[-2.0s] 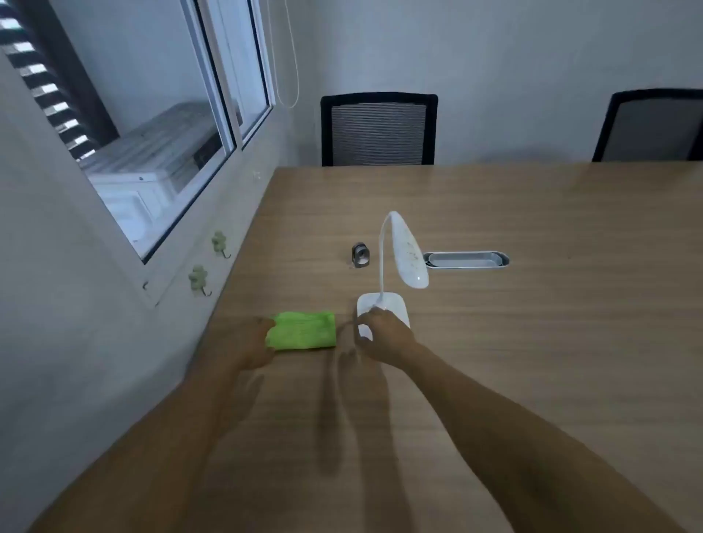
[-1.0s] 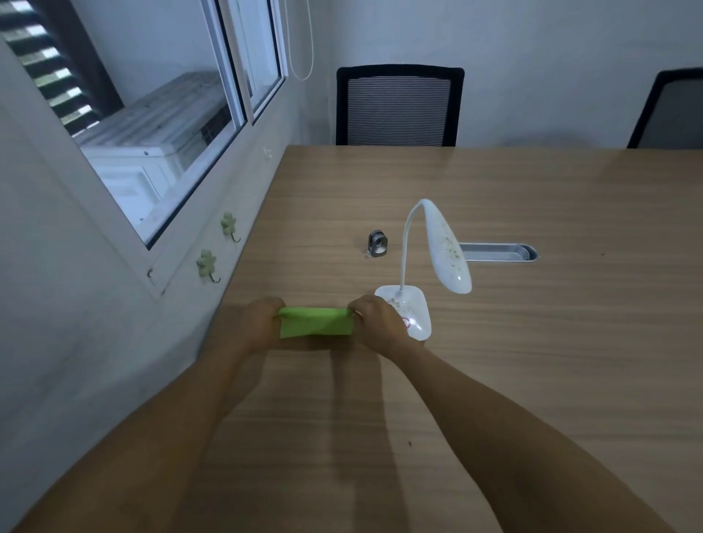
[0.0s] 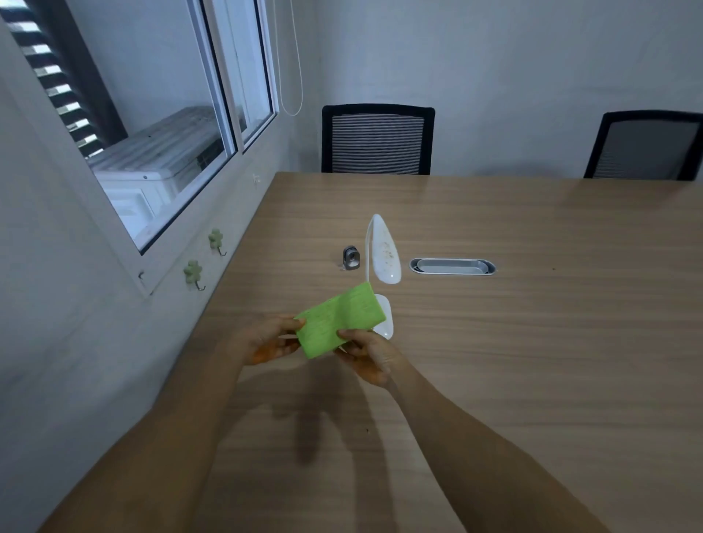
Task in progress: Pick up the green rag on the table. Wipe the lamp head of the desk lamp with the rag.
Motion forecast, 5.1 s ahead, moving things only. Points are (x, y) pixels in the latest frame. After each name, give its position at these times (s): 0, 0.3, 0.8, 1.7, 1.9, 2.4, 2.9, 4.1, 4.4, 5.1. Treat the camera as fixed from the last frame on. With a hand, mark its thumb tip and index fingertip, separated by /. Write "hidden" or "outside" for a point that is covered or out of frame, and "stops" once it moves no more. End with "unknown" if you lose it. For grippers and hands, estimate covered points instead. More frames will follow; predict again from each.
green rag: (339, 320) (355, 323) (441, 273) (404, 273) (416, 292) (386, 249) (393, 252) (410, 289) (428, 251) (416, 244)
left hand: (305, 322)/(311, 320) (317, 320)/(316, 327) (375, 201)/(366, 208) (380, 214)/(380, 214) (382, 215)/(381, 215) (380, 220)/(380, 219) (387, 218)/(379, 220) (380, 219)/(382, 218) stops
right hand: (336, 337)/(337, 326) (362, 333)/(363, 326) (443, 269)/(445, 261) (447, 281)/(408, 267) (455, 286)/(418, 279) (425, 255)/(392, 247) (431, 258)/(398, 242) (446, 302)/(415, 284) (467, 277)/(440, 242) (446, 285)/(430, 238)

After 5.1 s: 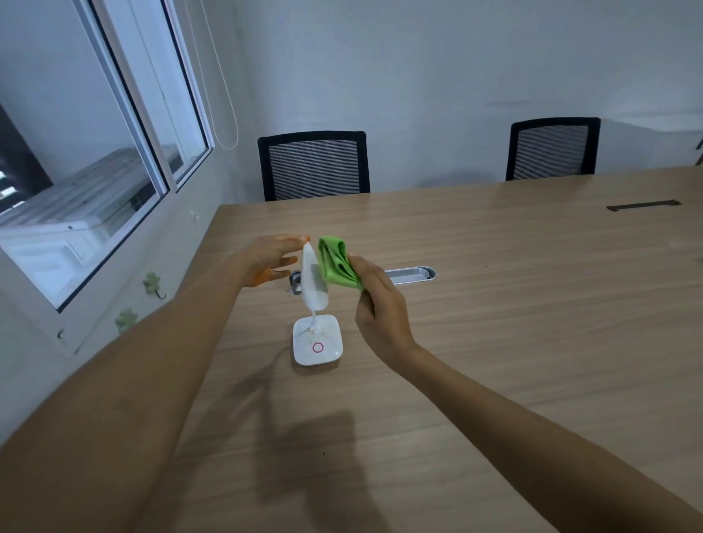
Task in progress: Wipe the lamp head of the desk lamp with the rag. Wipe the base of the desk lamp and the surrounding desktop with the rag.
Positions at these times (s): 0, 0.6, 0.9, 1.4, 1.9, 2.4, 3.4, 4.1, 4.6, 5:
green rag: (339, 264) (319, 268) (339, 273) (330, 264) (309, 289) (313, 280) (339, 322) (327, 340) (334, 336) (310, 376)
left hand: (310, 243)/(312, 243) (310, 244)/(312, 243) (310, 244)/(311, 242) (310, 245)/(312, 242) (309, 242)/(313, 241) (309, 242)/(313, 241) (262, 355)/(249, 340) (246, 400)/(235, 378) stops
right hand: (373, 298)/(351, 256) (360, 293)/(331, 257) (377, 298)/(348, 264) (366, 280)/(336, 260) (342, 292)/(313, 284) (352, 294)/(321, 274) (358, 333)/(344, 319) (323, 356)/(328, 334) (329, 350)/(332, 325) (320, 394)/(307, 377)

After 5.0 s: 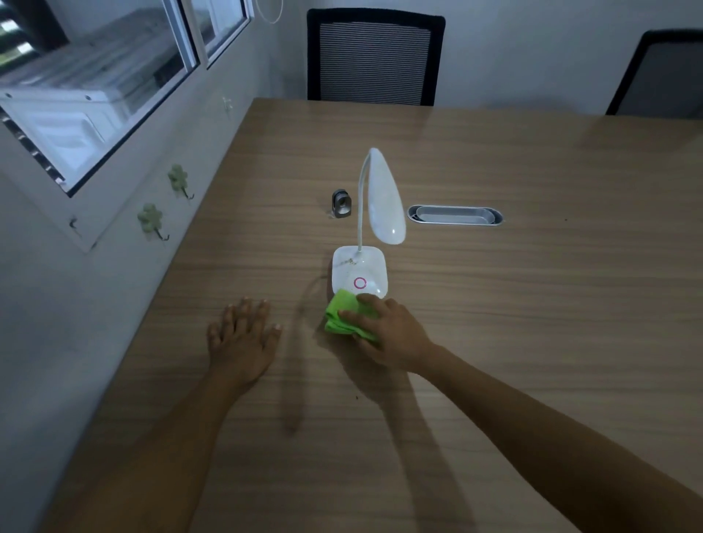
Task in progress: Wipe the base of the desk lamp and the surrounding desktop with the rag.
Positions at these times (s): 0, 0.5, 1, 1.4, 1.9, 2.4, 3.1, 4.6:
green rag: (349, 315) (340, 310) (324, 287) (315, 291) (308, 290) (328, 284) (377, 277) (322, 278)
right hand: (359, 337)/(345, 314) (347, 334)/(339, 313) (329, 303)/(327, 280) (316, 307)/(329, 294) (307, 305)/(320, 291) (335, 319)/(335, 291) (377, 302)/(378, 279) (320, 301)/(326, 301)

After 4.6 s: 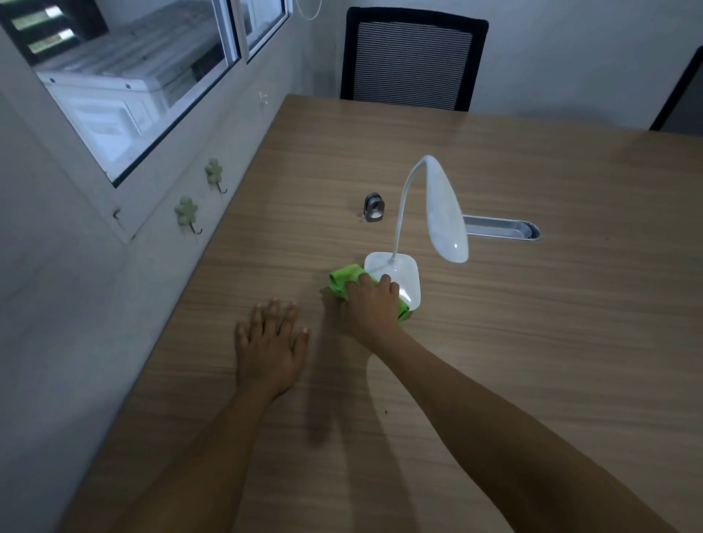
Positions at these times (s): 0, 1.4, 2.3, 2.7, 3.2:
green rag: (354, 285) (417, 287) (352, 282) (303, 255) (303, 257)
right hand: (351, 308)/(357, 308) (414, 309)/(416, 286) (361, 309)/(357, 276) (316, 274)/(305, 252) (306, 274)/(300, 249)

